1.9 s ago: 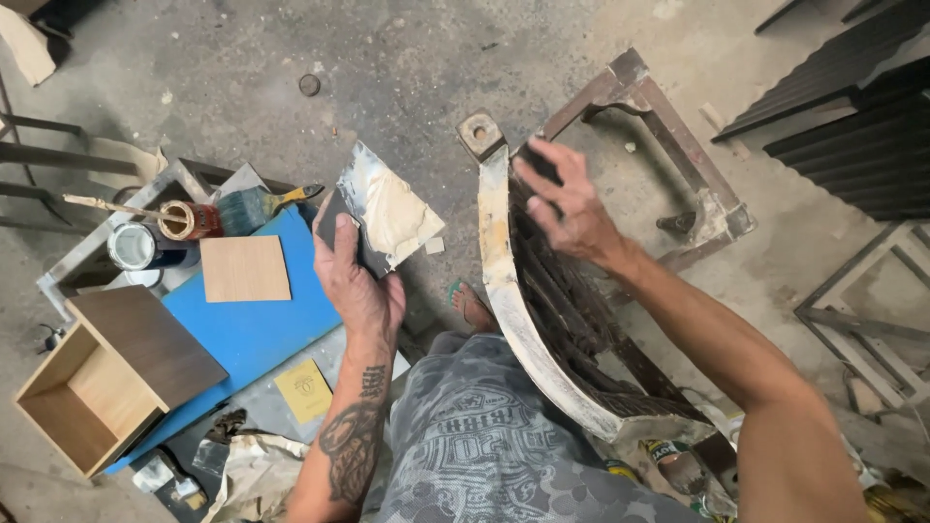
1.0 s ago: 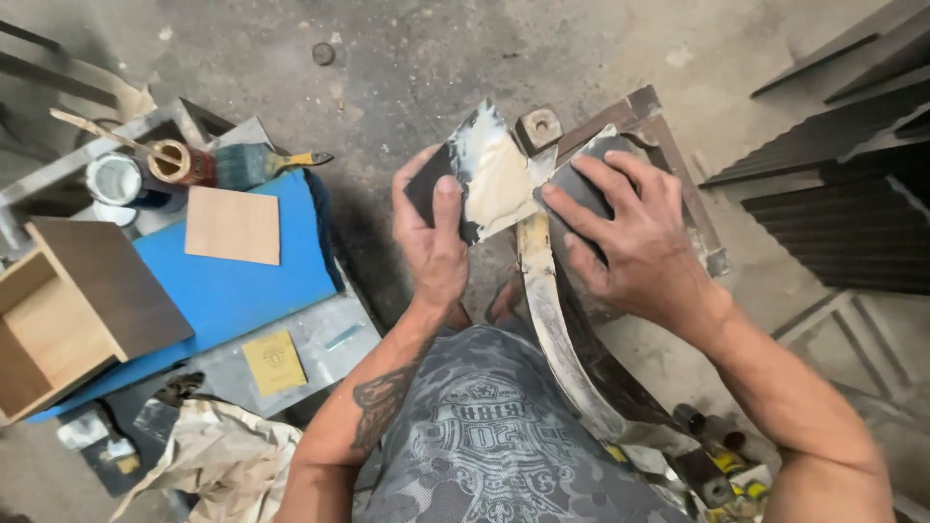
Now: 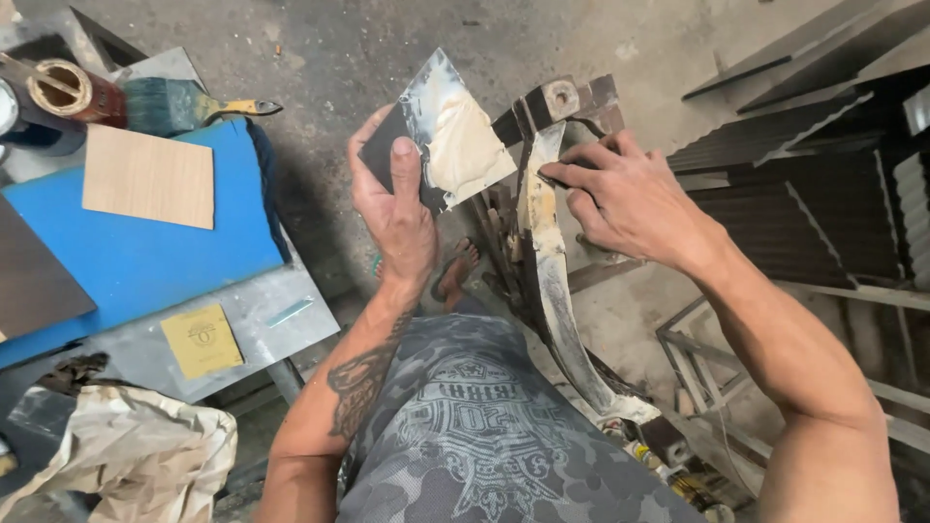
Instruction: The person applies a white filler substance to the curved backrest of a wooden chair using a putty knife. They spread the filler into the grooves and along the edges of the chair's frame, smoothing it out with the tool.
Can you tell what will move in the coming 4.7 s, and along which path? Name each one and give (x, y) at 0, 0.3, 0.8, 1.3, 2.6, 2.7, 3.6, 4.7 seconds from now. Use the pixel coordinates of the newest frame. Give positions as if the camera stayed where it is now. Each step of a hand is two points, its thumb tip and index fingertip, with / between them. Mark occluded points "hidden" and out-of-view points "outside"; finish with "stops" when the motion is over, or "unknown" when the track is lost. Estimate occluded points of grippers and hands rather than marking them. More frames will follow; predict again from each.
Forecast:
wide scraper loaded with cream filler: (437, 134) (428, 136) (466, 161) (468, 165) (403, 186) (403, 186) (488, 278) (557, 385)
small black putty knife: (570, 171) (570, 215) (584, 203) (577, 217) (568, 257) (571, 265) (750, 375) (776, 503)
left hand: (403, 143)/(394, 114) (392, 145)/(387, 115) (427, 168)/(428, 130) (432, 178)/(435, 131) (368, 191)/(372, 156) (367, 192)/(371, 156) (449, 288)/(437, 241) (535, 399)/(532, 352)
right hand: (577, 196)/(549, 183) (579, 236)/(548, 218) (575, 244)/(558, 191) (565, 270)/(540, 223) (573, 289)/(553, 256) (580, 296)/(556, 259) (751, 413)/(738, 361) outside/(789, 493)

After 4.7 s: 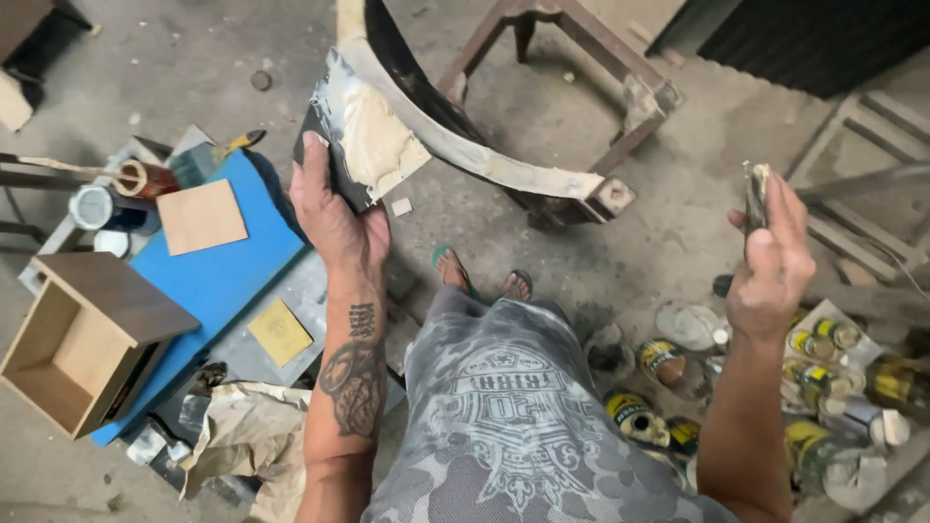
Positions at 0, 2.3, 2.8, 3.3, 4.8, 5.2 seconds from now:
wide scraper loaded with cream filler: (360, 138) (338, 1) (365, 2) (415, 4) (475, 125) (476, 120)
small black putty knife: (756, 200) (781, 197) (813, 238) (728, 103) (645, 197) (629, 199)
left hand: (308, 136)/(318, 115) outside unknown
right hand: (766, 228)/(770, 183) (772, 217)/(816, 198) (803, 238)/(902, 225) (753, 170)/(730, 113) (694, 176)/(646, 206) (679, 176)/(681, 207)

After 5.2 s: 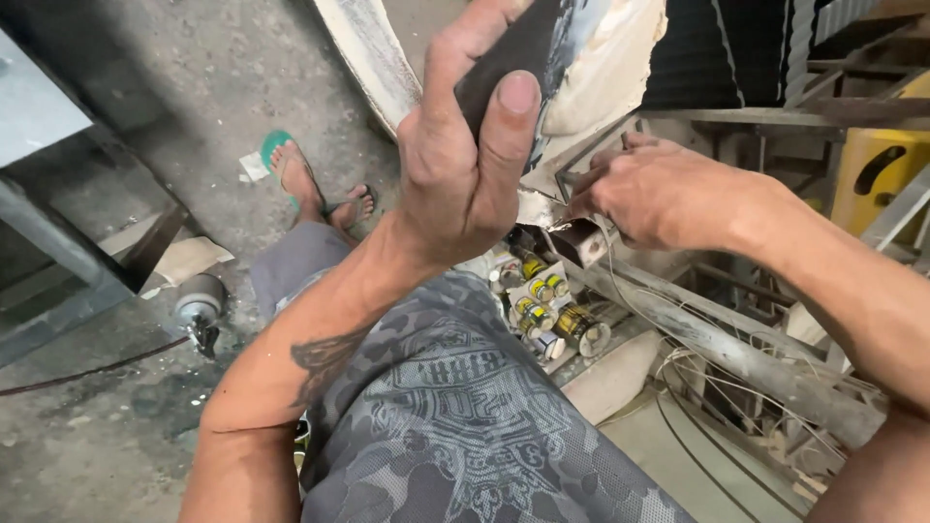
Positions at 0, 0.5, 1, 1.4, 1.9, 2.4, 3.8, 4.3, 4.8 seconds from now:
wide scraper loaded with cream filler: (570, 65) (560, 59) (561, 50) (560, 48) (562, 42) (549, 39) (559, 38) (561, 40) (556, 50)
small black putty knife: (578, 206) (585, 223) (569, 206) (571, 219) (599, 214) (637, 209) (576, 218) (575, 212) (599, 214)
left hand: (514, 88)/outside (520, 99)/(505, 15) (525, 110)/(513, 15) (523, 106)/(497, 14) (521, 107)/(502, 9) (508, 105)/(487, 11) (524, 113)/(496, 36) (524, 107)/(504, 19) (519, 105)/(503, 7)
right hand: (644, 214)/(621, 239) (647, 230)/(644, 264) (628, 221)/(615, 242) (630, 232)/(617, 241) (641, 246)/(592, 230) (729, 226)/(632, 221) (649, 216)/(626, 251) (642, 225)/(614, 240) (652, 244)/(599, 229)

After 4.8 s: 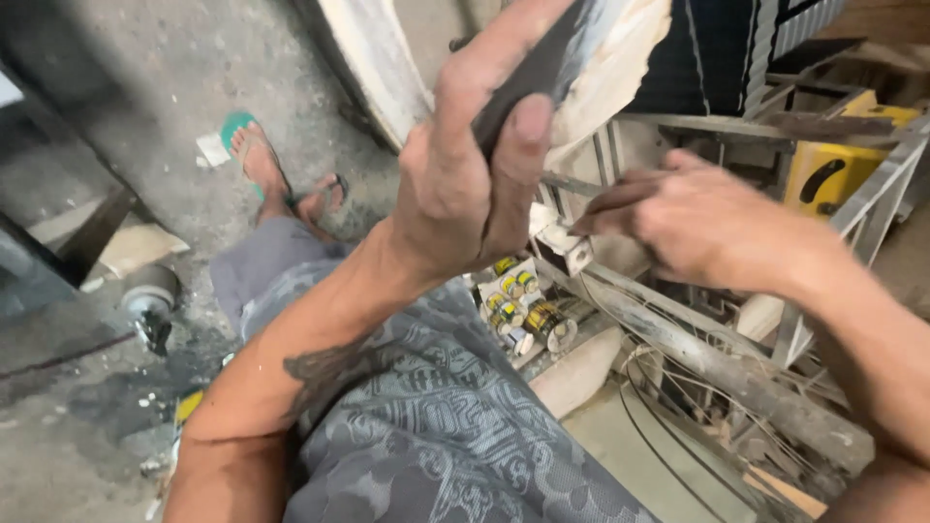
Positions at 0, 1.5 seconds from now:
wide scraper loaded with cream filler: (581, 65) (605, 190)
small black putty knife: (589, 224) (565, 351)
left hand: (538, 119)/(527, 13) (598, 151)/(590, 109)
right hand: (639, 257)/(587, 239) (546, 371)/(582, 348)

